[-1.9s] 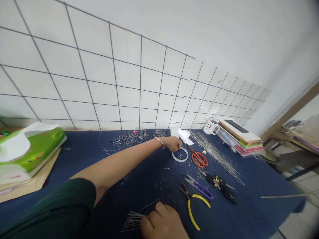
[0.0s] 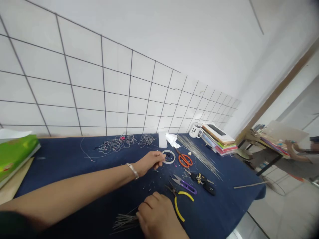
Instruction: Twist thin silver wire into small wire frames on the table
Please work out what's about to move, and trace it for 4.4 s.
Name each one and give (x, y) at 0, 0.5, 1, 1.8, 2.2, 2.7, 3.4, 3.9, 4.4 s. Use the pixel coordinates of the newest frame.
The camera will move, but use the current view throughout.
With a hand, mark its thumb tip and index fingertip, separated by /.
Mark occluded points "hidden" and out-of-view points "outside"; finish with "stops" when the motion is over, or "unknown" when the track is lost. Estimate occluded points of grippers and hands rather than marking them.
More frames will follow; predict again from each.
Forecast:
left hand: (166, 155)/(165, 161) (136, 174)/(138, 181) (141, 177)/(141, 185) (143, 182)/(140, 190) stops
right hand: (141, 212)/(143, 214) (201, 153)/(203, 153) (200, 153)/(202, 151) (202, 155)/(202, 156) (203, 154)/(204, 155) (206, 152)/(206, 153) (203, 153)/(204, 155) (201, 154)/(202, 156) (204, 152)/(202, 154)

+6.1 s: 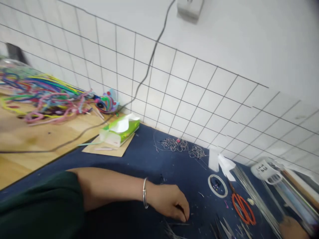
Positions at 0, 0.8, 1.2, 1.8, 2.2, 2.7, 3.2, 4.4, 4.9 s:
long thin silver wire: hidden hidden (223, 181) (190, 191) (192, 201) (190, 224) (211, 208) (228, 219) (213, 202)
left hand: (183, 216)/(184, 219) (159, 150)/(159, 150) (167, 156)/(166, 155) (183, 181)/(181, 185) (182, 207)/(185, 208) (186, 203)/(186, 209) (174, 207)/(175, 207) unknown

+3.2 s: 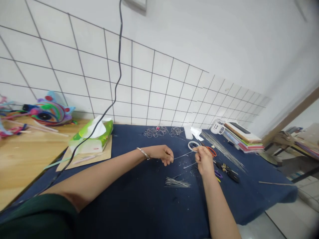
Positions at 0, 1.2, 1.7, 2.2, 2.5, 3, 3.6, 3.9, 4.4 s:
long thin silver wire: (192, 152) (202, 154) (193, 149) (168, 141) (167, 147) (159, 155) (163, 157) (164, 156) (165, 152)
right hand: (200, 148)/(198, 150) (211, 147)/(209, 148) (202, 149)/(199, 148) (169, 147)/(167, 143) (168, 152)/(165, 148) (160, 160)/(159, 155) (168, 159)/(166, 162) (170, 157)/(165, 159) (176, 153)/(172, 155)

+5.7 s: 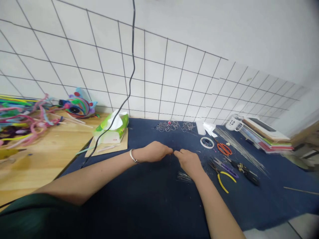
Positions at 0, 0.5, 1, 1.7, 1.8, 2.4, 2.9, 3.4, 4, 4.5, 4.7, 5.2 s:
long thin silver wire: (174, 152) (175, 150) (179, 150) (178, 151) (179, 149) (180, 146) (179, 142) (187, 137) (185, 140) (182, 142) (183, 143) (186, 138)
left hand: (166, 153)/(168, 155) (171, 153)/(172, 157) (173, 153)/(175, 157) (168, 161)/(174, 158) (169, 160)/(174, 157) (173, 153)/(175, 151) (176, 151)/(175, 149) (185, 144)/(183, 143) (184, 144)/(182, 144) (183, 144)/(182, 144) (184, 144)/(181, 144) (184, 144)/(181, 138)
right hand: (179, 156)/(175, 154) (180, 154)/(177, 153) (187, 150)/(183, 149) (188, 152)/(184, 152) (189, 152)/(185, 152) (186, 158)/(185, 156) (184, 150)/(184, 150) (193, 146)/(191, 147) (189, 148)/(188, 149) (185, 151)/(184, 151) (185, 149)/(184, 150) (190, 145)/(188, 146)

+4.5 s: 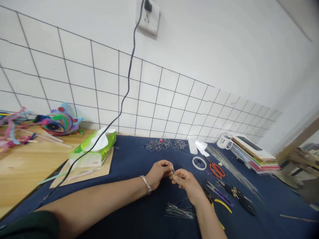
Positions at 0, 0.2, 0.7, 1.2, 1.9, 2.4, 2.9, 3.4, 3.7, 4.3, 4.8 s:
long thin silver wire: (172, 166) (173, 166) (176, 161) (178, 159) (176, 163) (178, 163) (179, 162) (180, 165) (178, 167) (174, 180) (176, 182)
left hand: (173, 168)/(172, 167) (173, 168)/(171, 167) (174, 168)/(171, 160) (172, 166)/(172, 164) (173, 174)/(177, 177) (175, 178)/(176, 180) (176, 178)/(178, 180) (175, 179)/(178, 182) (175, 181)/(178, 182) (175, 164)/(176, 169) (176, 166)/(176, 170)
right hand: (175, 176)/(174, 177) (175, 174)/(173, 176) (180, 169)/(178, 170) (182, 168)/(180, 169) (181, 169)/(179, 171) (183, 171)/(182, 171) (185, 171)/(184, 170) (187, 171)/(185, 171) (185, 171)/(182, 173) (182, 174)/(182, 169) (183, 171)/(181, 170)

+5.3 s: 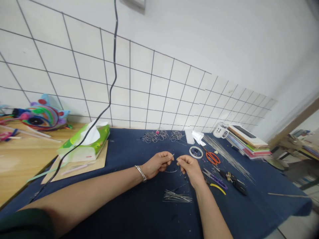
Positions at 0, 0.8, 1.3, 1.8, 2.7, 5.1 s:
long thin silver wire: (172, 172) (171, 171) (170, 175) (174, 169) (176, 158) hidden
right hand: (180, 160)/(178, 162) (178, 161)/(176, 162) (177, 161)/(174, 161) (183, 157)/(182, 156) (177, 159)/(174, 158) unknown

